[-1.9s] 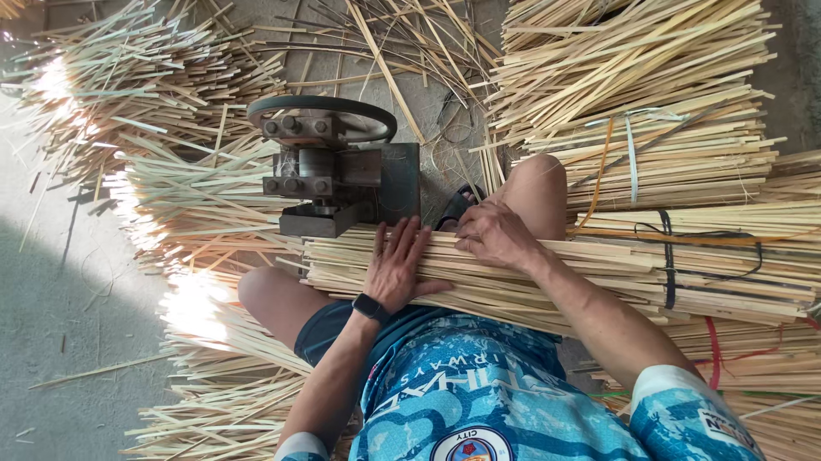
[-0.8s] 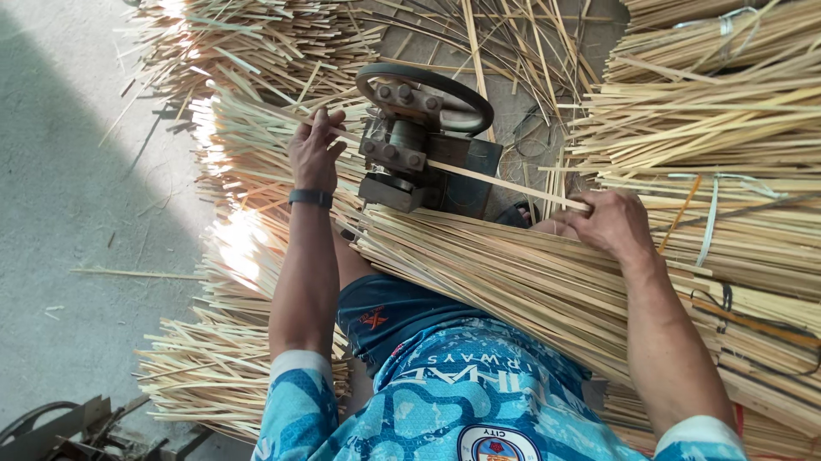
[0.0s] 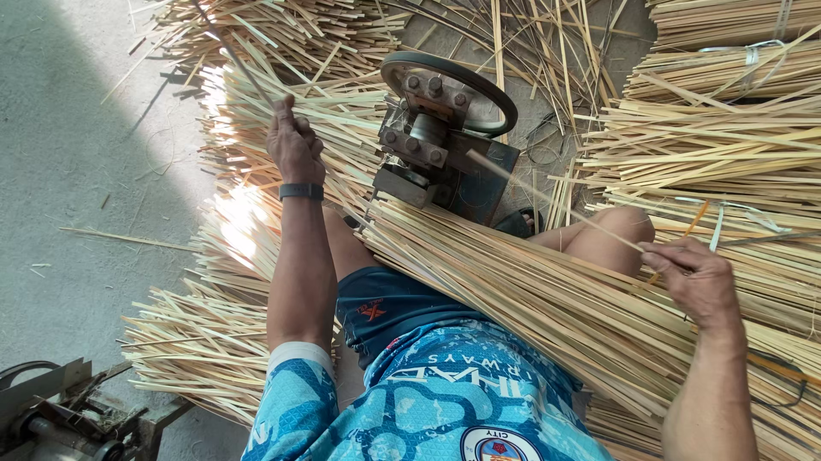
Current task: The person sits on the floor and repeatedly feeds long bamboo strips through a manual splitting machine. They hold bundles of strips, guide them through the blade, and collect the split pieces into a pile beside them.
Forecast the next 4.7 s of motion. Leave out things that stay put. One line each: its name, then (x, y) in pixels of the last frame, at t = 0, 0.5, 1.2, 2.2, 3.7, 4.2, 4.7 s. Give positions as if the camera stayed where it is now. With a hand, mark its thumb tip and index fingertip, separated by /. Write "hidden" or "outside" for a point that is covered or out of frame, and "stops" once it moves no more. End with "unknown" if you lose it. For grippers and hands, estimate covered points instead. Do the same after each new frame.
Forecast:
thin bamboo strip: (237, 61) (299, 72) (322, 62) hidden hidden hidden hidden
thin bamboo strip: (571, 213) (506, 180) (352, 109) hidden hidden hidden hidden
thin bamboo strip: hidden hidden hidden hidden (566, 202) (480, 163) hidden
bunch of split bamboo strips: hidden hidden hidden (244, 104) (290, 84) (319, 86) (271, 80)
left hand: (277, 103)/(292, 96) (338, 107)/(345, 107) (345, 86)/(355, 99) (256, 109)/(276, 111) (298, 83)/(323, 90) (351, 89)/(360, 99) (270, 79)/(296, 77)
right hand: (645, 262)/(645, 253) (574, 226)/(580, 210) (560, 262)/(567, 248) (598, 248)/(598, 245) (646, 245)/(650, 236) (554, 267)/(556, 258) (575, 270)/(573, 264)

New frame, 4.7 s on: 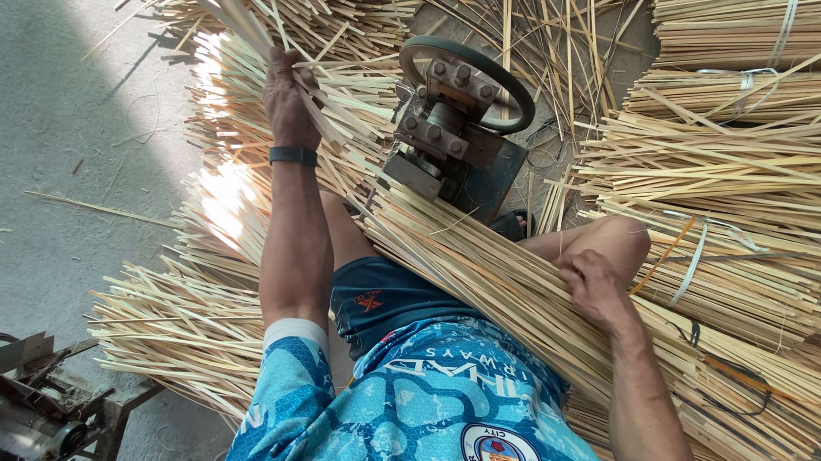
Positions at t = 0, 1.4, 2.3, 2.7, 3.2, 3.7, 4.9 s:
thin bamboo strip: hidden hidden (568, 229) (545, 184) (319, 61) hidden hidden
bunch of split bamboo strips: (272, 54) (326, 75) (300, 75) (308, 68) (321, 53) (288, 64) (276, 55)
left hand: (272, 53)/(299, 54) (352, 74)/(359, 88) (314, 76)/(321, 92) (338, 69)/(331, 72) (338, 54)/(345, 67) (302, 64)/(308, 72) (282, 49)/(303, 53)
right hand: (560, 274)/(558, 268) (556, 255)/(566, 245) (643, 249)/(649, 266) (567, 225)/(589, 218) (582, 258)/(586, 251) (656, 269)/(659, 266) (591, 267)/(593, 263)

